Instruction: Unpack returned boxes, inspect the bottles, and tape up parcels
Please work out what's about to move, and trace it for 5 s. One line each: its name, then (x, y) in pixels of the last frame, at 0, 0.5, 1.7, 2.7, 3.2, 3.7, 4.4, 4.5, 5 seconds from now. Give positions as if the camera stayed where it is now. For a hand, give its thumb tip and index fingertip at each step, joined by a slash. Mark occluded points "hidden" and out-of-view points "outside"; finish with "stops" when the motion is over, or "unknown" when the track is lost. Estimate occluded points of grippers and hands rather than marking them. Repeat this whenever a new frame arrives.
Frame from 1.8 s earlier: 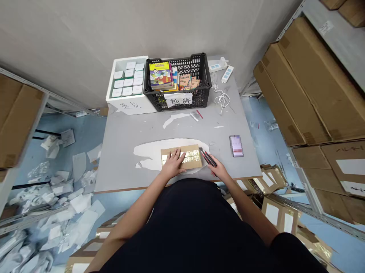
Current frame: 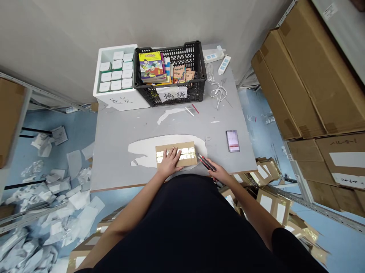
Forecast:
red and black utility knife: (207, 163) (208, 170) (205, 159) (205, 159) (205, 159) (210, 158) (165, 162) (160, 164) (154, 165)

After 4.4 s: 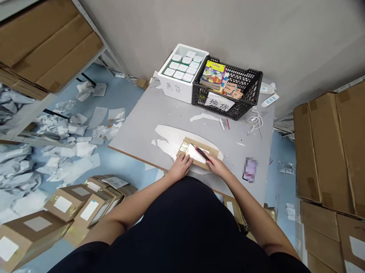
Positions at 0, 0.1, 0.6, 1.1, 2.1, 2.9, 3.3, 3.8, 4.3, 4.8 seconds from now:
red and black utility knife: (202, 154) (196, 154) (190, 152) (191, 150) (200, 155) (225, 165) (228, 166) (239, 176) (234, 170) (234, 172)
left hand: (188, 167)/(195, 160) (188, 167)/(194, 159) (186, 166)/(193, 159) (187, 167)/(193, 159) (188, 167)/(193, 160) (188, 166)/(193, 161) (188, 166)/(193, 161) (191, 164)/(193, 158) (193, 163)/(203, 151) (196, 166)/(202, 153)
right hand: (208, 162)/(203, 151) (204, 160)/(197, 151) (198, 157)/(190, 150) (199, 155)/(190, 149) (207, 158)/(196, 151) (237, 171)/(220, 162) (241, 174)/(222, 164) (237, 185)/(237, 172) (220, 175)/(223, 166) (221, 180)/(224, 168)

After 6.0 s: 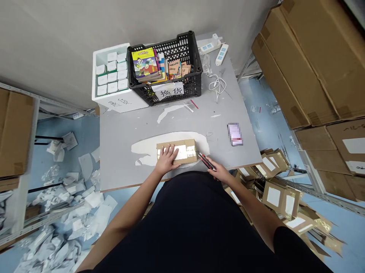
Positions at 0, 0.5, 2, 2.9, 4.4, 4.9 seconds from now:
red and black utility knife: (206, 162) (210, 169) (199, 144) (206, 153) (205, 158) (205, 161)
left hand: (180, 164)/(178, 150) (180, 164)/(179, 149) (168, 151)/(158, 141) (183, 164)/(183, 150) (184, 163)/(183, 150) unknown
right hand: (208, 171)/(207, 157) (211, 177)/(208, 164) (195, 148)/(197, 145) (205, 162)/(205, 149) (205, 167)/(205, 153) (205, 170)/(205, 156)

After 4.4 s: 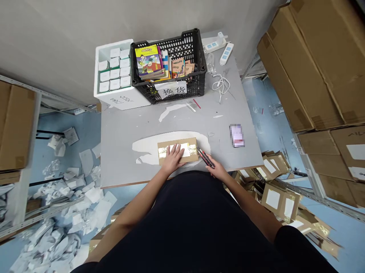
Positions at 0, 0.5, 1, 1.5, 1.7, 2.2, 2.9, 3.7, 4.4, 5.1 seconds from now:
red and black utility knife: (206, 159) (206, 162) (206, 163) (219, 150) (216, 146) (218, 151) (218, 151) (218, 151) hidden hidden
right hand: (206, 167)/(207, 154) (206, 171)/(207, 157) (206, 173)/(205, 159) (217, 156)/(220, 150) (216, 152)/(219, 147) (184, 153)/(179, 145) (182, 144)/(175, 139) (179, 140)/(177, 135) (173, 135)/(176, 129) (181, 161)/(186, 159)

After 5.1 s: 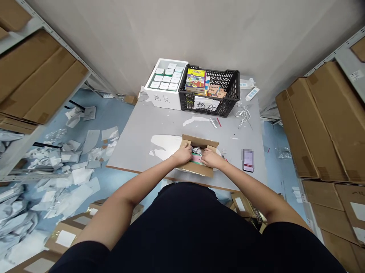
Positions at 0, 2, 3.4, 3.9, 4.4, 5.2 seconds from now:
taped brown cardboard box: (197, 155) (196, 159) (184, 142) stops
green and white product box: (196, 158) (194, 159) (213, 143) (224, 166) (223, 170) (216, 165)
left hand: (191, 157)/(189, 159) (177, 155)/(181, 147) (183, 145)/(182, 135) (220, 176)/(221, 156) (218, 178)/(219, 163) (215, 175)/(213, 156)
right hand: (200, 162)/(203, 163) (190, 160)/(192, 154) (210, 153)/(214, 143) (223, 176)/(234, 158) (225, 179)/(223, 163) (230, 158)/(228, 162)

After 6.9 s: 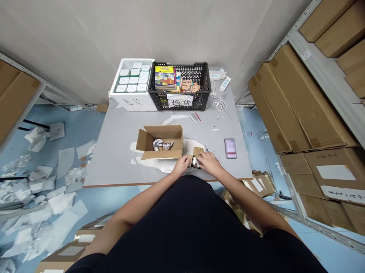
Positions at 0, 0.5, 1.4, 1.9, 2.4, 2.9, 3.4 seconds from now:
green and white product box: (195, 161) (194, 161) (193, 153) (193, 153) hidden hidden hidden
cream bottle with steel lid: (195, 162) (195, 162) (205, 151) (211, 151) (195, 152) (183, 155) (175, 161)
left hand: (191, 158)/(191, 161) (190, 160)/(189, 164) (189, 156)/(187, 162) (189, 170)/(185, 169) (192, 175)/(192, 154) (176, 176)/(179, 156) (157, 174)/(172, 162)
right hand: (200, 165)/(197, 159) (198, 162)/(194, 159) (212, 157)/(209, 140) (218, 153)/(222, 135) (212, 140)/(203, 128) (192, 143)/(191, 130) (183, 152)/(191, 131)

